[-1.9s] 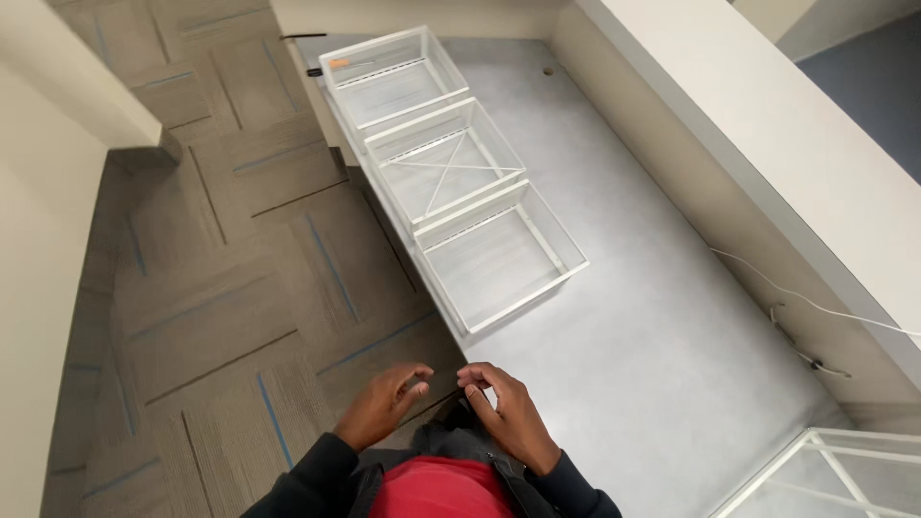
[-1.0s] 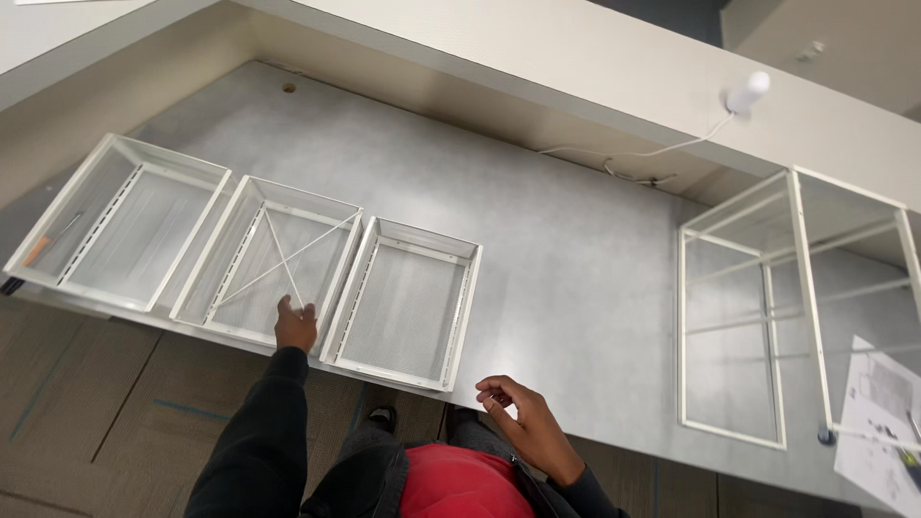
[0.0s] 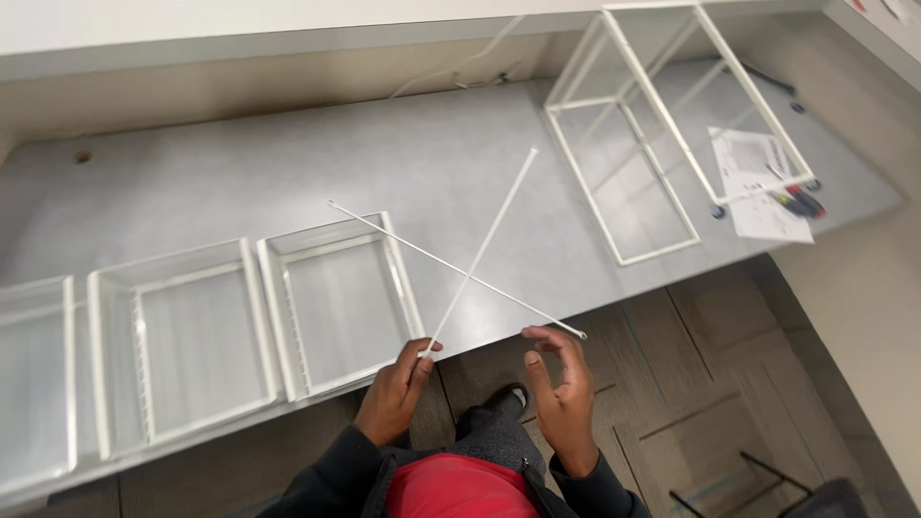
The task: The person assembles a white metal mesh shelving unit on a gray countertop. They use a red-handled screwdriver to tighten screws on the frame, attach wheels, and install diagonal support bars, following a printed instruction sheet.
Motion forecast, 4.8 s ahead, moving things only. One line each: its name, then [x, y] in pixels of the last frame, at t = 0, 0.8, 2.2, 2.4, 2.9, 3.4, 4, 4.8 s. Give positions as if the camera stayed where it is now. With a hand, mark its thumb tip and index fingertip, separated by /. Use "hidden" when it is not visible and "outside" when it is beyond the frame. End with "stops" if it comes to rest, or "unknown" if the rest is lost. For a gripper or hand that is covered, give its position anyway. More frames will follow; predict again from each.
white X-shaped cross brace: [469, 275] [768, 340] [768, 125] [734, 109] [694, 97] [688, 97] [697, 94] [689, 104]
left hand: [429, 362]/[441, 351] [672, 339]/[674, 340] [723, 185]/[716, 179] [699, 178]/[696, 169] [671, 160]/[664, 154] [670, 160]/[664, 159] [673, 160]/[668, 156] [701, 148]/[687, 137]
right hand: [532, 354]/[527, 333] [754, 346]/[741, 328] [771, 132]/[761, 117] [744, 112]/[730, 100] [706, 99]/[693, 90] [702, 99]/[689, 89] [774, 144]/[783, 117] [806, 133]/[794, 127]

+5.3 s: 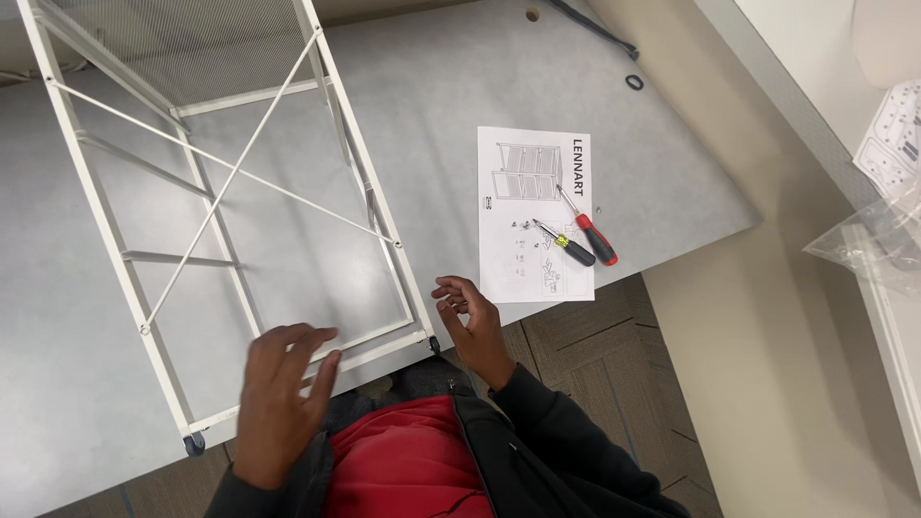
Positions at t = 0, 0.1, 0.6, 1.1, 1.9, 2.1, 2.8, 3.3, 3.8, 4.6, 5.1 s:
black and yellow screwdriver: [566, 243] [566, 243] [566, 243] [566, 243] [566, 243] [566, 243] [573, 253] [623, 248] [628, 225] [593, 254] [465, 230]
small metal screw: hidden hidden hidden hidden hidden hidden hidden [528, 257] [534, 250] [496, 261] [398, 244]
left hand: [336, 356]/[333, 332] [354, 355]/[352, 330] [368, 354]/[362, 329] [466, 422]/[483, 409] [528, 278]/[530, 261] [527, 268]/[535, 252] [525, 263]/[530, 250] [529, 263]/[531, 253] [534, 258]/[537, 239] [501, 270]/[506, 254] [402, 252]/[402, 236]
right hand: [441, 302]/[437, 283] [440, 310]/[436, 290] [460, 347]/[458, 330] [527, 327]/[525, 311] [576, 271]/[581, 251] [574, 274]/[579, 255] [583, 274]/[584, 268] [656, 259]/[646, 254] [695, 213]/[662, 187] [643, 260]/[623, 218] [495, 227]/[461, 180]

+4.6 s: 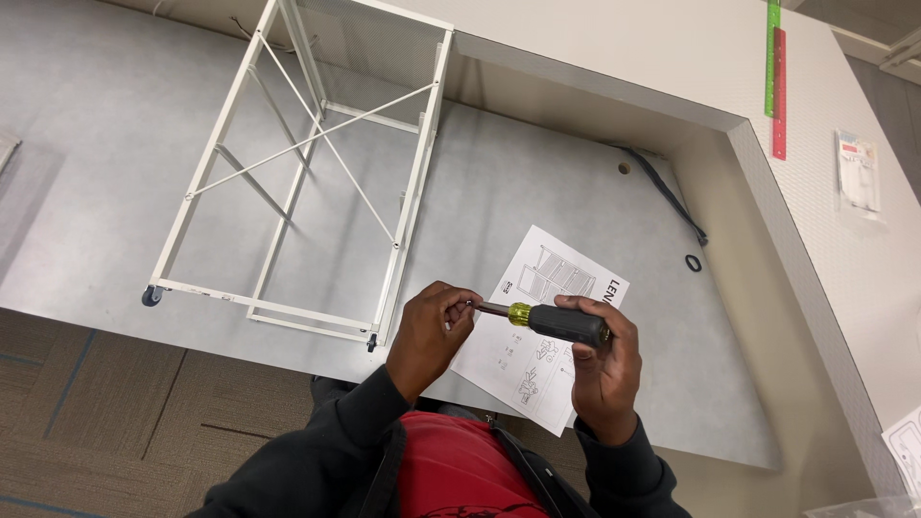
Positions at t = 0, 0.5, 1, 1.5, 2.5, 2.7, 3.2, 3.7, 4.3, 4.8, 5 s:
black and yellow screwdriver: [540, 318] [439, 230] [407, 208] [399, 213] [384, 205] [394, 201] [384, 208] [391, 211] [395, 211] [397, 211] [401, 203]
small metal screw: [471, 304] [402, 246] [400, 240] [402, 236] hidden hidden hidden hidden hidden hidden hidden
left hand: [470, 312]/[482, 302] [401, 253]/[409, 242] [400, 245]/[401, 237] [397, 246]/[400, 238] [406, 237]/[403, 234] stops
right hand: [582, 347]/[586, 307] [460, 232]/[456, 188] [412, 199]/[406, 161] [409, 206]/[387, 176] [388, 196]/[362, 172] [382, 198]/[379, 161] [389, 200]/[360, 183] [399, 202]/[371, 193] [386, 211]/[376, 177] [401, 212]/[377, 184] [384, 204]/[391, 170]

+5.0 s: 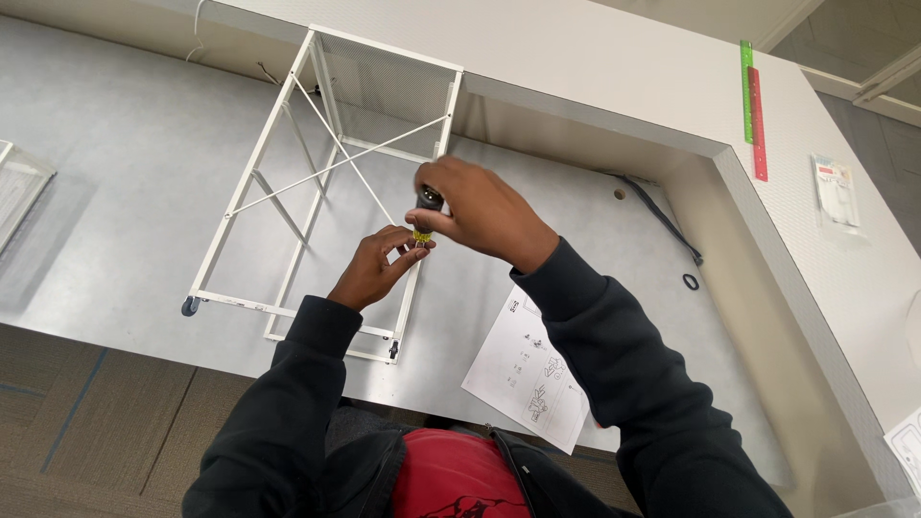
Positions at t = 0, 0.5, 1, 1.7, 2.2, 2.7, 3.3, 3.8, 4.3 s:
black and yellow screwdriver: [424, 217] [423, 218] [416, 216] [425, 219] [427, 215] [538, 243] [541, 348] [530, 356] [512, 321]
left hand: [425, 252]/[425, 254] [423, 248]/[429, 257] [423, 247]/[426, 257] [421, 246]/[435, 245] [433, 240]/[446, 238] [419, 245]/[432, 233] [395, 296]/[402, 291] [387, 293]/[390, 281] [395, 296]/[404, 286]
right hand: [409, 217]/[415, 188] [423, 216]/[407, 183] [431, 216]/[406, 178] [415, 198]/[445, 193] [439, 213]/[435, 180] [584, 240]/[600, 226] [526, 343]/[540, 342] [516, 344]/[521, 340] [501, 316]/[501, 313]

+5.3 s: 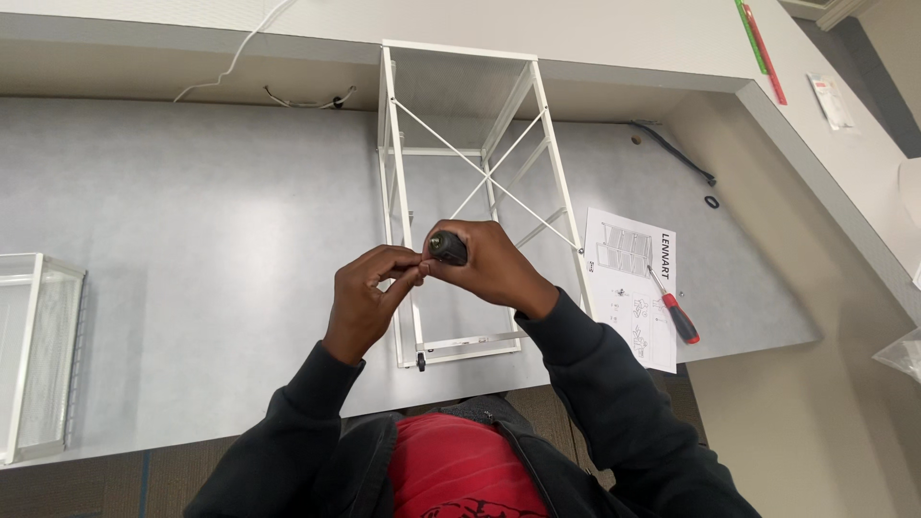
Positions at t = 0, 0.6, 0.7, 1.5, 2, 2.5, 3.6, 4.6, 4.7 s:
black and yellow screwdriver: [448, 249] [423, 236] [436, 220] [457, 218] [454, 215] [432, 194] [422, 210] [411, 211] [406, 216]
small metal screw: [422, 265] [398, 250] [408, 253] [417, 266] [416, 268] [410, 259] [409, 263] [405, 270] [405, 270]
left hand: [422, 269]/[425, 262] [402, 254]/[403, 248] [409, 262]/[407, 252] [422, 271]/[420, 260] [419, 275]/[417, 266] [411, 264]/[410, 257] [408, 264]/[407, 257] [414, 241]/[421, 231] [405, 229]/[425, 226]
right hand: [423, 267]/[425, 257] [400, 249]/[401, 238] [408, 225]/[406, 216] [437, 194]/[438, 208] [432, 193]/[431, 204] [415, 166]/[406, 178] [405, 198]/[388, 197] [385, 218]/[405, 193] [399, 228]/[384, 190]

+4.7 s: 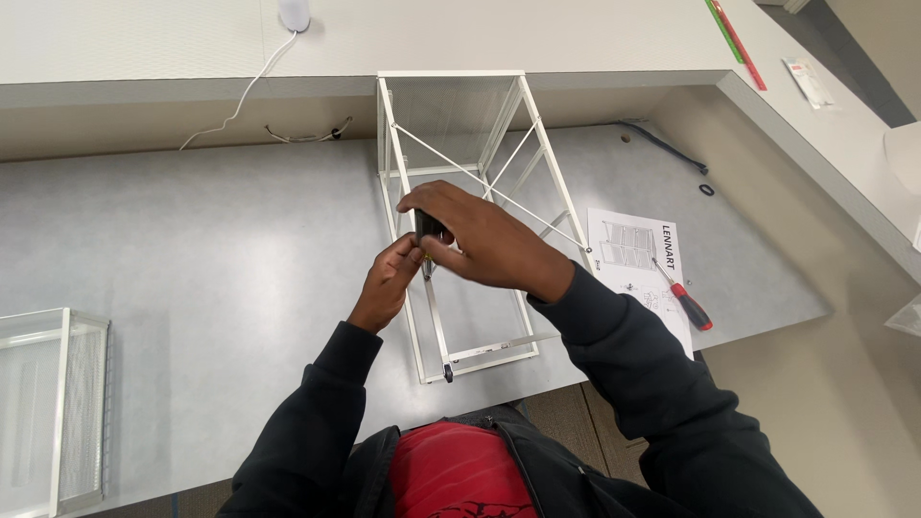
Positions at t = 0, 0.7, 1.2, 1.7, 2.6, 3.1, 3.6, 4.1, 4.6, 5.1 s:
white X-shaped cross brace: [489, 187] [489, 187] [489, 187] [489, 187] [502, 188] [500, 191] [527, 212] [539, 224] stops
white metal shelving frame: [481, 213] [481, 213] [481, 213] [481, 213] [473, 215] [465, 221] [464, 245] [471, 249] [448, 257] [415, 246]
black and yellow screwdriver: [427, 230] [436, 233] [436, 238] [462, 234] [594, 360] [582, 342] [639, 309] [654, 280] [606, 212] [555, 295]
left hand: [423, 243]/[442, 239] [424, 242]/[445, 240] [419, 244]/[441, 239] [439, 256]/[445, 245] [496, 198]/[484, 196] [484, 205]/[469, 204] [475, 222]/[482, 212] [350, 169]/[346, 163] [286, 253]/[294, 252] [315, 337]/[315, 336]
right hand: [423, 242]/[405, 208] [431, 232]/[416, 204] [439, 229]/[418, 207] [452, 247]/[455, 209] [586, 325]/[573, 321] [555, 333]/[556, 333] [620, 296]/[625, 286] [636, 266]/[656, 254] [587, 214]/[597, 184] [528, 297]/[533, 264]

